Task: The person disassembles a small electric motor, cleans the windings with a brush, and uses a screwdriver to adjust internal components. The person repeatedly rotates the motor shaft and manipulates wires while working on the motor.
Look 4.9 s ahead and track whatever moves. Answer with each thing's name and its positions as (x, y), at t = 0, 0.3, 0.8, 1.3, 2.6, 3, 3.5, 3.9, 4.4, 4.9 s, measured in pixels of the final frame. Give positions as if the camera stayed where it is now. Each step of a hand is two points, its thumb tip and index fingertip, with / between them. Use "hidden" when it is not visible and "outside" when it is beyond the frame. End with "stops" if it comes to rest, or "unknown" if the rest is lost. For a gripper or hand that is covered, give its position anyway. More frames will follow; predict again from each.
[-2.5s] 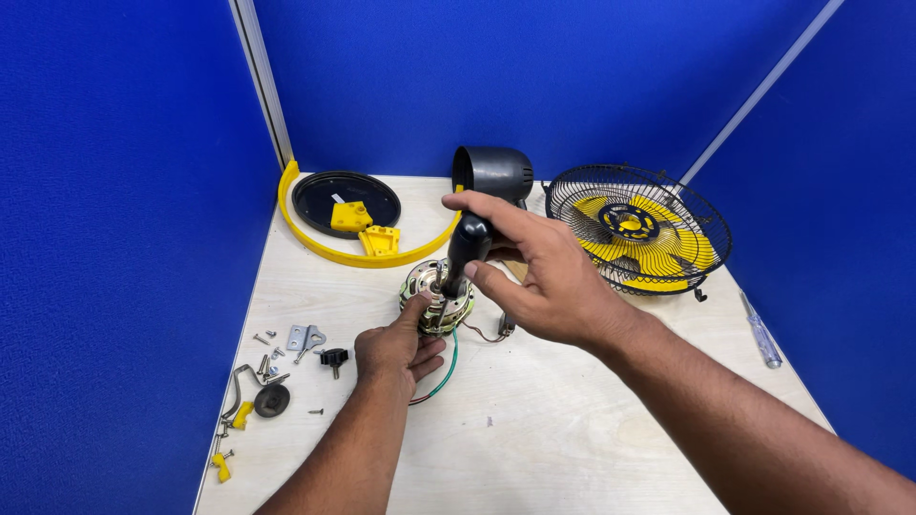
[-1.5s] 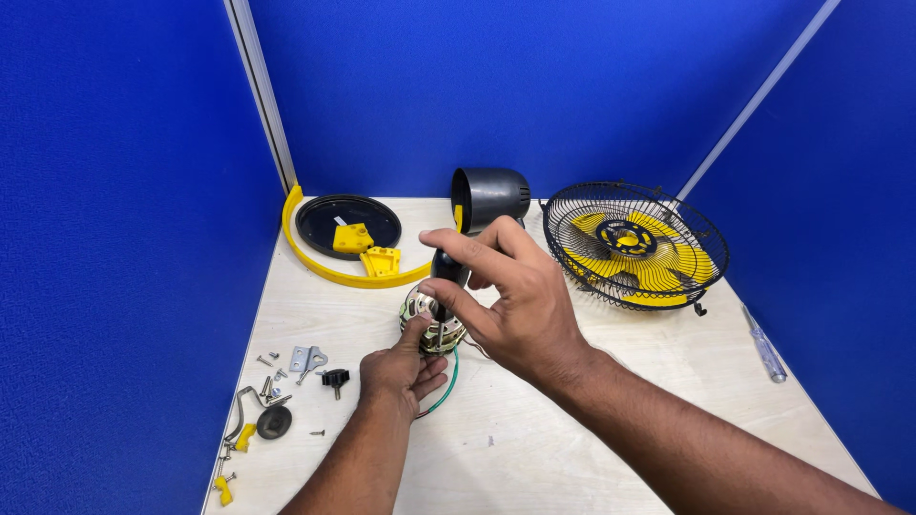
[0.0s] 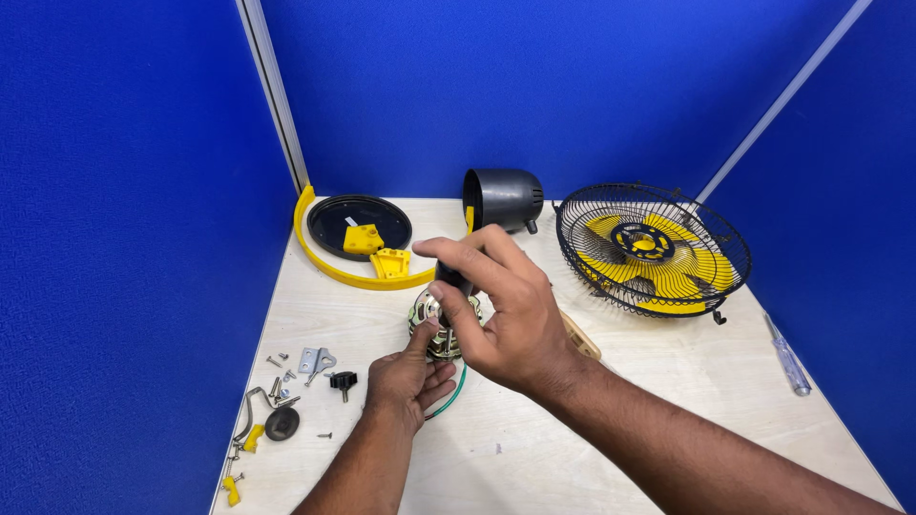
black-handled screwdriver: (452, 285) (458, 285) (469, 289) (471, 288) (468, 280) (467, 279) (456, 280) (452, 278) (459, 287) (448, 293)
right hand: (441, 287)/(423, 247) (450, 284)/(434, 236) (483, 278)/(451, 224) (474, 277)/(453, 218) (457, 265)/(446, 220) (444, 270)/(449, 236) (431, 272)/(440, 242) (442, 273)/(439, 228) (459, 272)/(444, 220) (459, 289)/(429, 238)

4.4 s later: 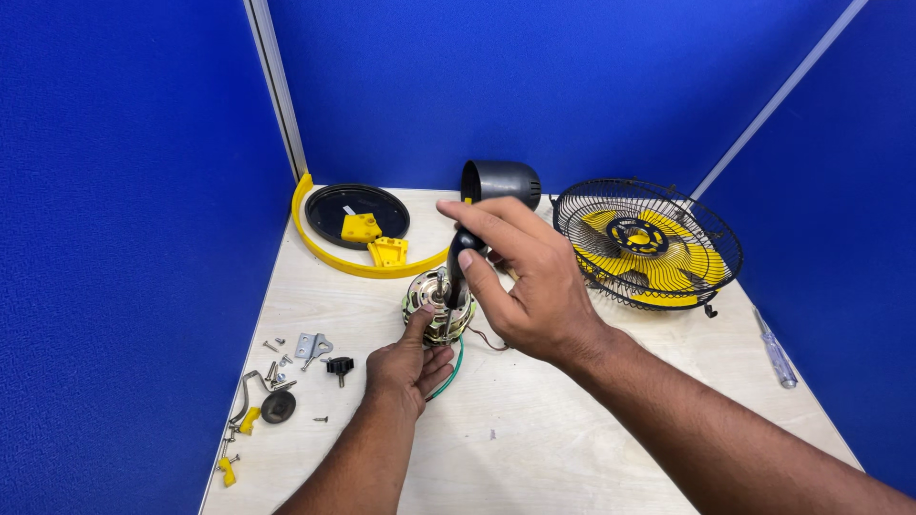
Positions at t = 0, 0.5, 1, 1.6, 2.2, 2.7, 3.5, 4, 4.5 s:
right hand: (460, 252)/(446, 201) (459, 270)/(431, 218) (463, 273)/(431, 215) (471, 264)/(443, 204) (467, 269)/(435, 215) (467, 275)/(430, 223) (459, 268)/(432, 207) (465, 259)/(449, 202) (472, 262)/(451, 221)

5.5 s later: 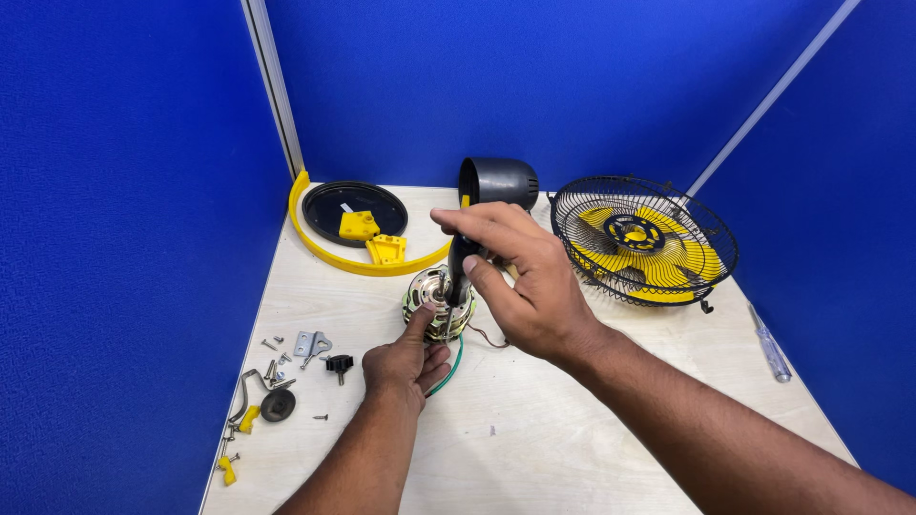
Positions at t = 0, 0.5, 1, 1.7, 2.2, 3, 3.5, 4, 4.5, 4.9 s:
black-handled screwdriver: (459, 267) (461, 266) (466, 266) (476, 264) (477, 264) (481, 264) (492, 270) (573, 311) (543, 326) (546, 338)
left hand: (433, 304)/(433, 338) (432, 305)/(434, 336) (433, 304)/(433, 336) (440, 302)/(400, 322) (429, 289)/(431, 307) (428, 289)/(422, 305) (431, 291)/(409, 303) (433, 298)/(405, 308) (440, 307)/(431, 318) (434, 309)/(417, 333)
right hand: (473, 263)/(440, 217) (452, 268)/(434, 223) (461, 274)/(442, 223) (474, 274)/(458, 215) (473, 278)/(453, 223) (465, 276)/(461, 227) (478, 275)/(486, 224) (591, 315)/(616, 319) (531, 364)/(531, 352) (493, 415)/(501, 406)

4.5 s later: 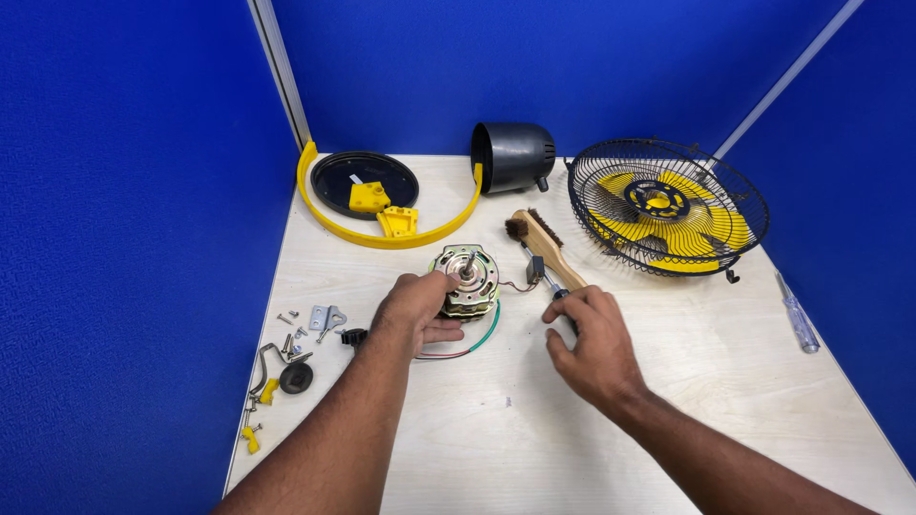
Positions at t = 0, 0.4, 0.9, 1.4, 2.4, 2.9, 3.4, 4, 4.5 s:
small round black cap: (296, 378) (296, 378) (292, 377) (288, 377) (318, 360) hidden hidden hidden hidden
metal motor bolt: hidden hidden hidden hidden hidden hidden (334, 334) (363, 323) (377, 323)
left hand: (455, 279)/(446, 289) (450, 282)/(433, 305) (321, 363)/(296, 330) (328, 408)/(285, 375) (327, 367)/(316, 344) (333, 359)/(321, 355) (319, 346)/(314, 343) (351, 321)/(354, 330) (325, 346)/(318, 327)
right hand: (550, 337)/(550, 325) (511, 387)/(519, 378) (514, 388)/(522, 383) (512, 388)/(520, 384) (511, 387)/(520, 384) (510, 387)/(519, 383) (496, 378)/(501, 372) (369, 329)/(364, 317) (383, 332)/(379, 322)

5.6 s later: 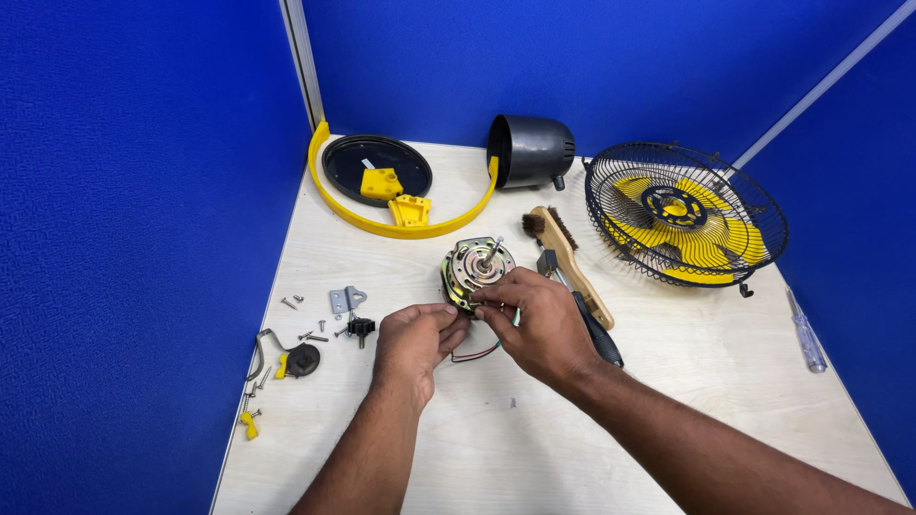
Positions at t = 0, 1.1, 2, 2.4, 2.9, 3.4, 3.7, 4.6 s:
left hand: (450, 311)/(454, 310) (459, 312)/(463, 311) (458, 330)/(460, 323) (465, 324)/(465, 321) (461, 318)/(452, 314) (454, 314)/(458, 309) (455, 286)/(457, 305) (476, 276)/(455, 301)
right hand: (480, 314)/(473, 298) (491, 325)/(483, 306) (502, 329)/(508, 284) (506, 325)/(509, 285) (508, 327)/(508, 284) stops

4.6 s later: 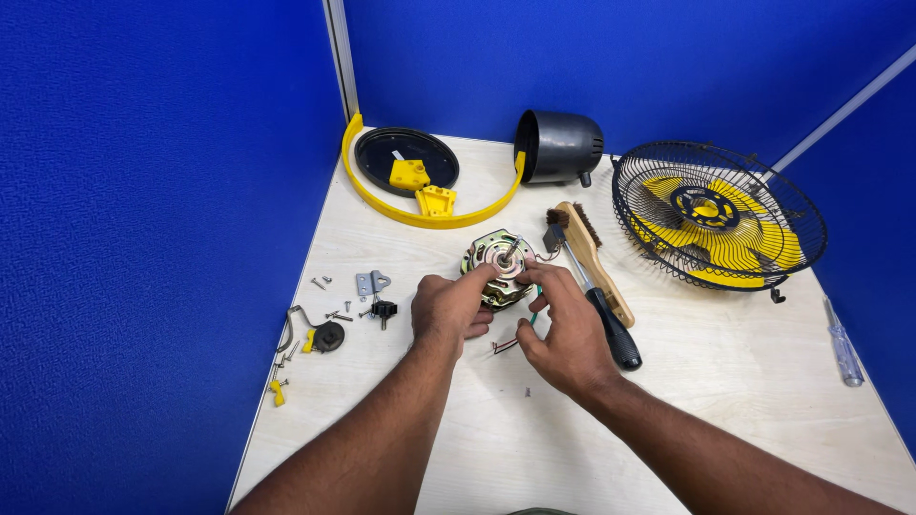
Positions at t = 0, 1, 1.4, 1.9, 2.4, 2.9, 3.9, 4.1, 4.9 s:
black-handled screwdriver: (603, 309) (603, 309) (602, 300) (647, 205) (596, 212) (606, 215) (640, 228) (644, 215) (659, 248)
left hand: (496, 269)/(475, 294) (497, 270)/(471, 285) (497, 272)/(488, 293) (491, 262)/(484, 292) (498, 264)/(492, 293) stops
right hand: (522, 326)/(520, 279) (556, 325)/(562, 286) (604, 353)/(600, 311) (637, 208)/(674, 167) (567, 227)/(590, 156) (550, 238)/(544, 168) (547, 236)/(547, 183) (579, 218)/(563, 159) (572, 240)/(567, 182)

